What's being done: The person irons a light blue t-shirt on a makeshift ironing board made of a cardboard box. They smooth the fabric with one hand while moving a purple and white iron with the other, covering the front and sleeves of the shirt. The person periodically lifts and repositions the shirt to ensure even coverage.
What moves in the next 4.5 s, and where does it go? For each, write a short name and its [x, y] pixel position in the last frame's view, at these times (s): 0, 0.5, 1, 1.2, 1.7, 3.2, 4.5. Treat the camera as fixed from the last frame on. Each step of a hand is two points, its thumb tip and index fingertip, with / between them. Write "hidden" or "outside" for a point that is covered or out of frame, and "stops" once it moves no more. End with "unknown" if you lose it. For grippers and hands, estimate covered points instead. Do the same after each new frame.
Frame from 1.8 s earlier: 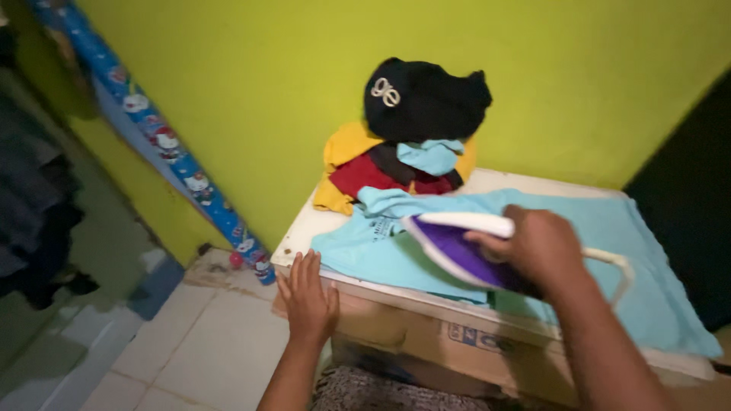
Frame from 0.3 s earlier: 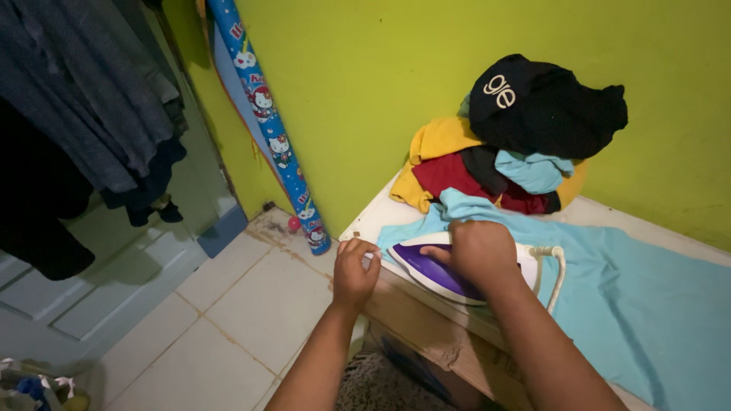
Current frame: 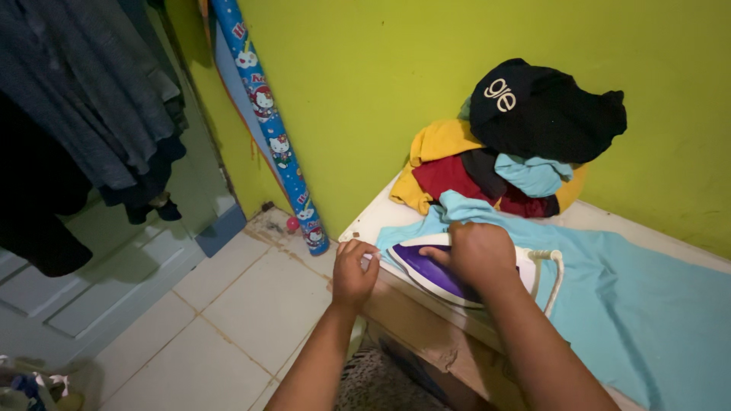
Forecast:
purple and white iron: [463, 272] [462, 269] [462, 270] [463, 270] [465, 270] [517, 293] [521, 294]
left hand: [379, 255]/[376, 252] [377, 254]/[375, 251] [377, 255]/[373, 252] [377, 254]/[374, 252] [377, 254]/[374, 252] [378, 254]/[375, 250] [451, 308]/[437, 241]
right hand: [421, 255]/[461, 243] [422, 256]/[461, 245] [422, 256]/[461, 238] [422, 257]/[462, 243] [426, 258]/[463, 246] [479, 271]/[523, 272] [482, 284]/[518, 271]

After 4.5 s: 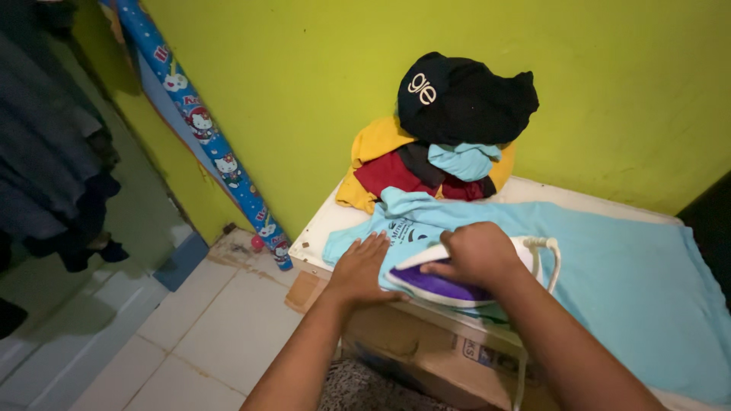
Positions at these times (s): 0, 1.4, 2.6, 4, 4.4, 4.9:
left hand: [405, 301]/[384, 237] [403, 304]/[383, 238] [400, 282]/[382, 239] [406, 305]/[377, 230] [407, 302]/[379, 231] [387, 267]/[388, 240]
right hand: [426, 272]/[457, 253] [423, 277]/[453, 255] [426, 256]/[463, 246] [422, 279]/[450, 250] [416, 251]/[453, 243] [440, 272]/[475, 258]

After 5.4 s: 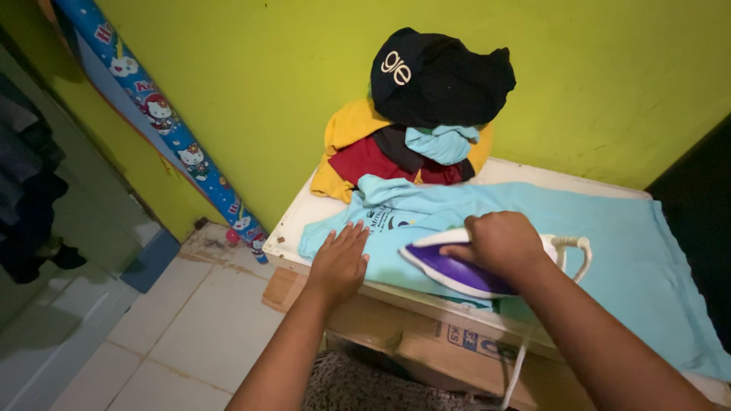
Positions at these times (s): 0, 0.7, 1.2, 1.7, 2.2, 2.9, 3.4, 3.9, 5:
purple and white iron: [476, 263] [459, 252] [504, 279] [504, 259] [484, 237] [490, 241] [491, 238] [489, 228] [476, 242]
left hand: [365, 257]/[365, 229] [383, 273]/[381, 238] [385, 270]/[378, 244] [438, 272]/[403, 210] [433, 272]/[420, 226] [437, 274]/[420, 227] [436, 273]/[419, 225] [434, 270]/[419, 223] [438, 279]/[406, 216]
right hand: [444, 255]/[480, 243] [424, 231]/[458, 232] [473, 251]/[514, 253] [470, 244]/[506, 233] [456, 212]/[490, 216] [462, 220]/[497, 221] [463, 210]/[497, 217] [463, 200]/[496, 206] [446, 218]/[482, 221]

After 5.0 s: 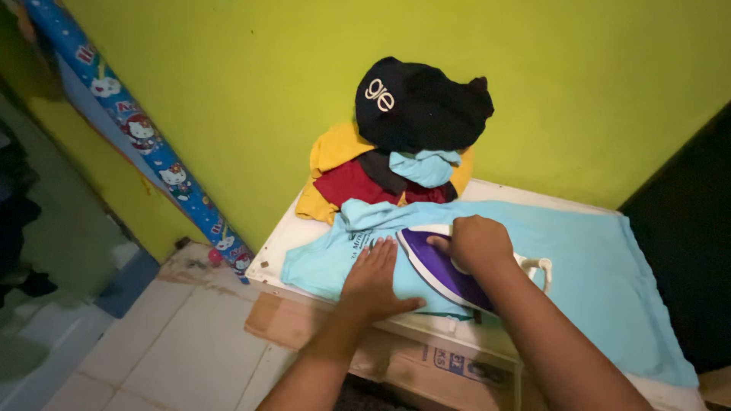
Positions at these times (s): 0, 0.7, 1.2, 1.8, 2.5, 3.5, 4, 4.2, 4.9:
purple and white iron: [459, 267] [461, 256] [471, 283] [465, 278] [461, 249] [465, 253] [470, 278] [459, 260] [482, 305]
right hand: [430, 243]/[465, 246] [432, 231]/[464, 236] [439, 261]/[477, 264] [434, 255]/[469, 258] [435, 220]/[465, 225] [440, 225]/[471, 232] [439, 257]/[476, 257] [431, 236]/[466, 239] [450, 281]/[489, 281]

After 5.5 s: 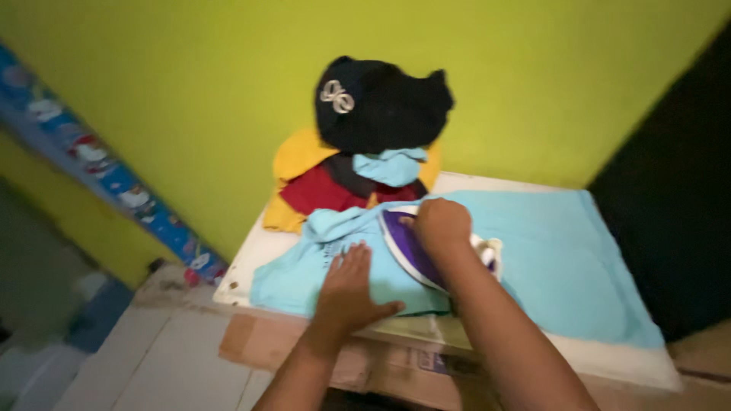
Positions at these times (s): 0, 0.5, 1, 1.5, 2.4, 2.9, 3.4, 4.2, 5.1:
purple and white iron: [427, 245] [486, 283] [527, 311] [541, 324] [728, 321] outside outside [692, 303] [669, 307]
light blue t-shirt: [474, 228] [474, 228] [474, 228] [474, 228] [474, 228] [429, 258] [415, 256] [410, 260] [424, 261]
left hand: [401, 308]/[364, 246] [401, 308]/[364, 246] [399, 307]/[363, 247] [444, 342]/[435, 284] [465, 340]/[465, 303] [623, 376]/[615, 362] [534, 287]/[510, 254] [525, 299]/[510, 264] [413, 310]/[416, 279]
right hand: [401, 224]/[429, 224] [454, 251]/[485, 257] [492, 273]/[526, 285] [504, 286]/[537, 287] outside outside outside [695, 320]/[724, 324] [494, 335]/[506, 303]

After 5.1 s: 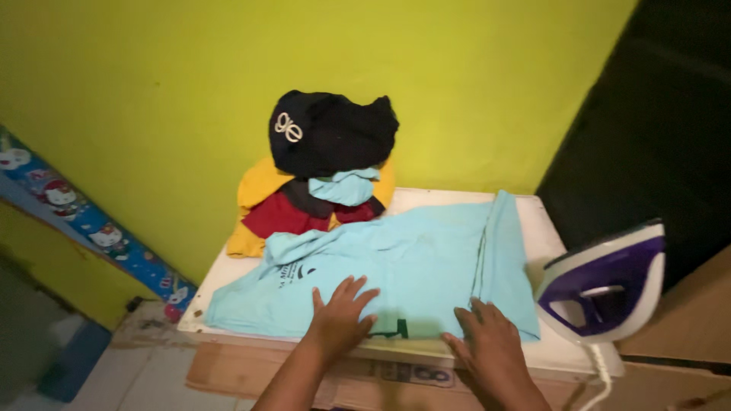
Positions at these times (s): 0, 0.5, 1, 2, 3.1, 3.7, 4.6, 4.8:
light blue t-shirt: [383, 274] [354, 296] [353, 298] [350, 294] [361, 309] [378, 305] [362, 310] [367, 309]
left hand: [373, 321]/[375, 292] [279, 277]/[269, 258] [264, 236]/[254, 233] [223, 244]/[205, 239] [259, 283]/[250, 269] [258, 273]/[238, 264] [236, 282]/[235, 274] [224, 256]/[211, 263]
right hand: [448, 337]/[457, 305] [419, 308]/[442, 310] [414, 238]/[408, 222] [426, 292]/[439, 279] [334, 257]/[353, 256] [342, 275]/[344, 268] [345, 272]/[349, 263] [348, 267]/[352, 263]

